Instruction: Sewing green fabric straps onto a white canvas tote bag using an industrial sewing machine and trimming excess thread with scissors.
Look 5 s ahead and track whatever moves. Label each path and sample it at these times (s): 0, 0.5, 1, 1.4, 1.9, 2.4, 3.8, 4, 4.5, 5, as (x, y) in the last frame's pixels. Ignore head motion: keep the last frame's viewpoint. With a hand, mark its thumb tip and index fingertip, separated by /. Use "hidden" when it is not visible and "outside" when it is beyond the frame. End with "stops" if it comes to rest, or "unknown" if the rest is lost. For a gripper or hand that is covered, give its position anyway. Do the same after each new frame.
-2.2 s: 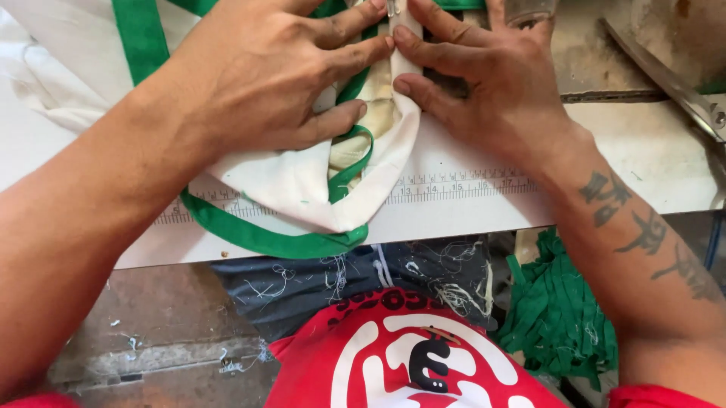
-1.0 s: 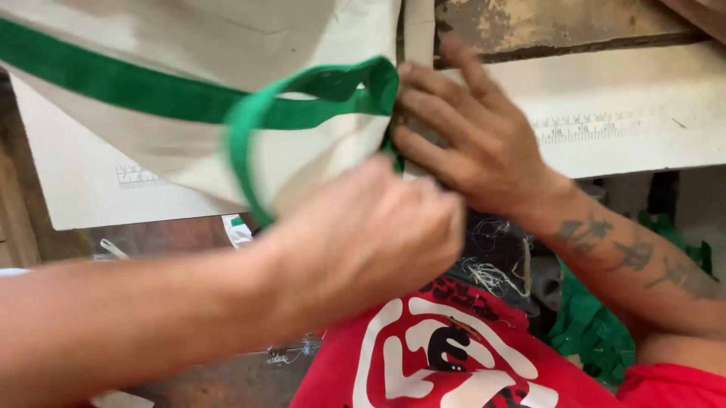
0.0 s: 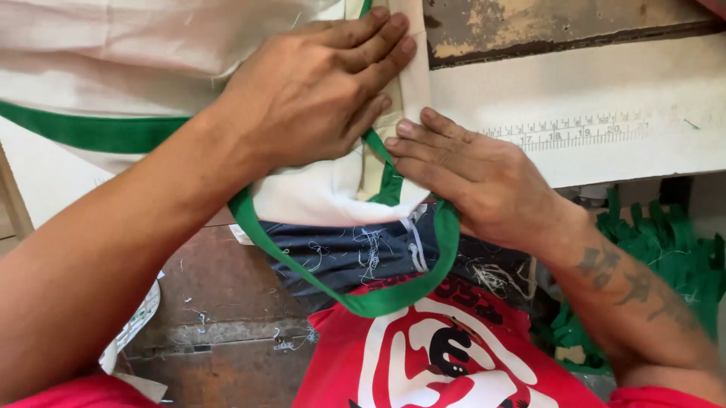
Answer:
white canvas tote bag with green straps: (193, 74) (202, 101) (200, 102) (205, 97) (209, 73) (242, 80) (206, 70) (203, 58) (200, 23) (216, 22)
left hand: (394, 93)/(416, 36) (381, 101)/(408, 30) (380, 97)/(387, 30) (374, 99)/(395, 50) (372, 58)/(388, 0) (361, 157)/(361, 152) (392, 115)/(399, 57) (381, 102)/(395, 42) (368, 46)/outside (361, 54)/(375, 1)
right hand: (414, 184)/(391, 159) (430, 199)/(397, 182) (406, 102)/(404, 34) (399, 106)/(400, 38) (405, 58)/outside (407, 24)/outside (427, 116)/(406, 96) (419, 106)/(402, 82) (403, 71)/(385, 34) (394, 76)/(379, 38)

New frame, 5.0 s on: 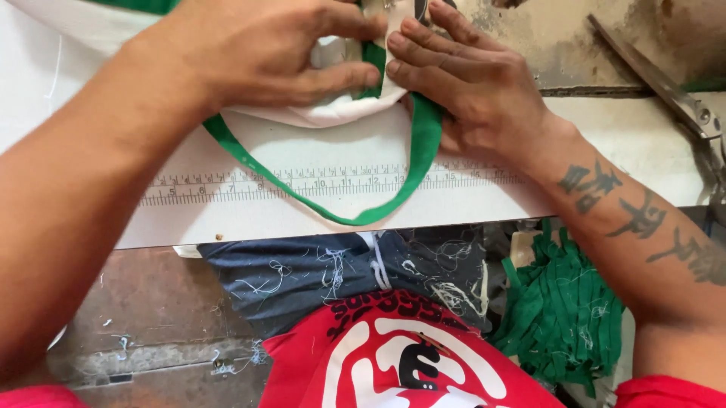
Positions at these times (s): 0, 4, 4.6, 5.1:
white canvas tote bag with green straps: (216, 28) (78, 123) (103, 131) (80, 135)
large metal scissors: (690, 108) (690, 108) (522, 138) (510, 165)
left hand: (370, 82)/(383, 31) (341, 150)/(292, 44) (342, 38)/(316, 46) (331, 46)/(346, 34)
right hand: (401, 108)/(387, 69) (618, 91)/(687, 49) (419, 129)/(466, 105) (385, 136)/(430, 130)

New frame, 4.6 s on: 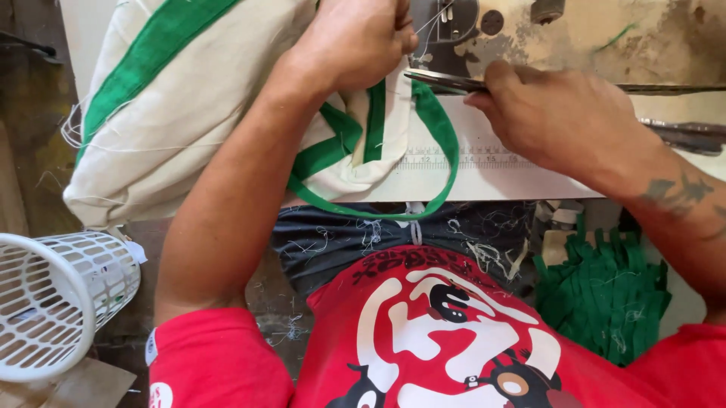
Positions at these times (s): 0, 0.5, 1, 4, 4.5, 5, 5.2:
white canvas tote bag with green straps: (221, 102) (214, 102) (208, 118) hidden outside (333, 150) (347, 150)
large metal scissors: (561, 104) (548, 121) (544, 117) hidden hidden (658, 137) (658, 137)
left hand: (408, 31)/(387, 38) (402, 36)/(415, 27) (348, 120)/(409, 57) unknown
right hand: (471, 107)/(513, 87) (440, 113)/(480, 108) (470, 111)/(505, 98) unknown

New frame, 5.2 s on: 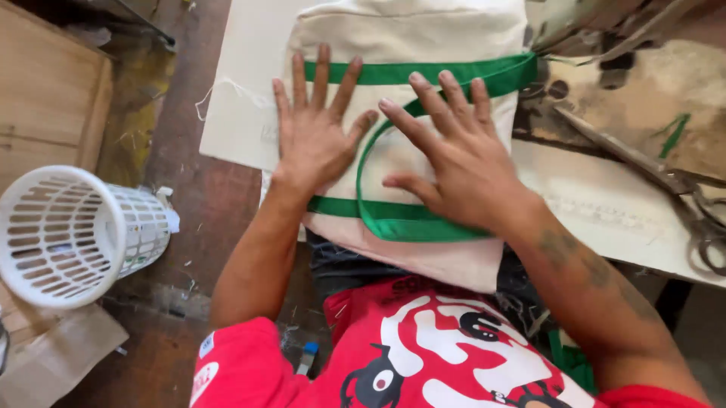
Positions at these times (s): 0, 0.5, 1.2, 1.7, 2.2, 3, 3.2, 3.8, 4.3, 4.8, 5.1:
white canvas tote bag with green straps: (403, 142) (368, 148) (342, 161) (317, 174) (309, 164) (308, 152) (311, 150) (194, 287) (266, 205) (281, 207) (281, 207)
left hand: (372, 112)/(355, 57) (359, 111)/(351, 67) (266, 167)/(254, 163) (251, 258)/(261, 246) (198, 205)/(180, 193) (146, 171)/(163, 160) (260, 212)/(284, 188) (162, 291)/(152, 297) (234, 204)/(234, 199) (310, 274)/(316, 279) (342, 311)/(344, 304)
right hand: (398, 183)/(406, 109) (481, 173)/(483, 124) (354, 153)/(347, 94) (331, 155)/(325, 99) (319, 159)/(316, 99) (327, 168)/(323, 110) (311, 168)/(322, 99) (435, 157)/(427, 131) (404, 153)/(407, 111) unknown

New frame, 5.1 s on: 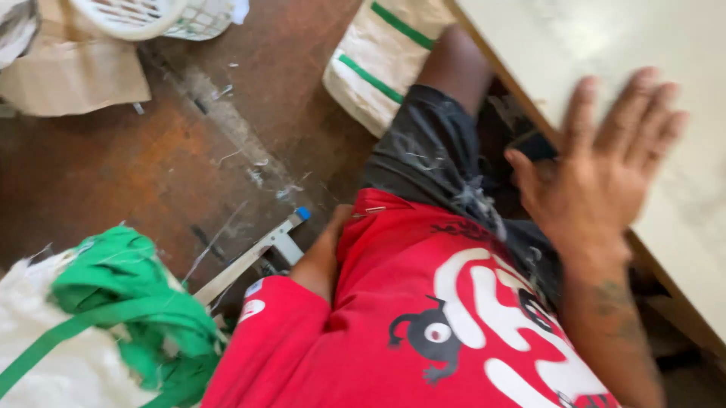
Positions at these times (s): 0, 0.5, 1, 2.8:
left hand: (348, 205)/(353, 200) (597, 8)/outside outside outside
right hand: (502, 155)/(572, 92) outside outside outside

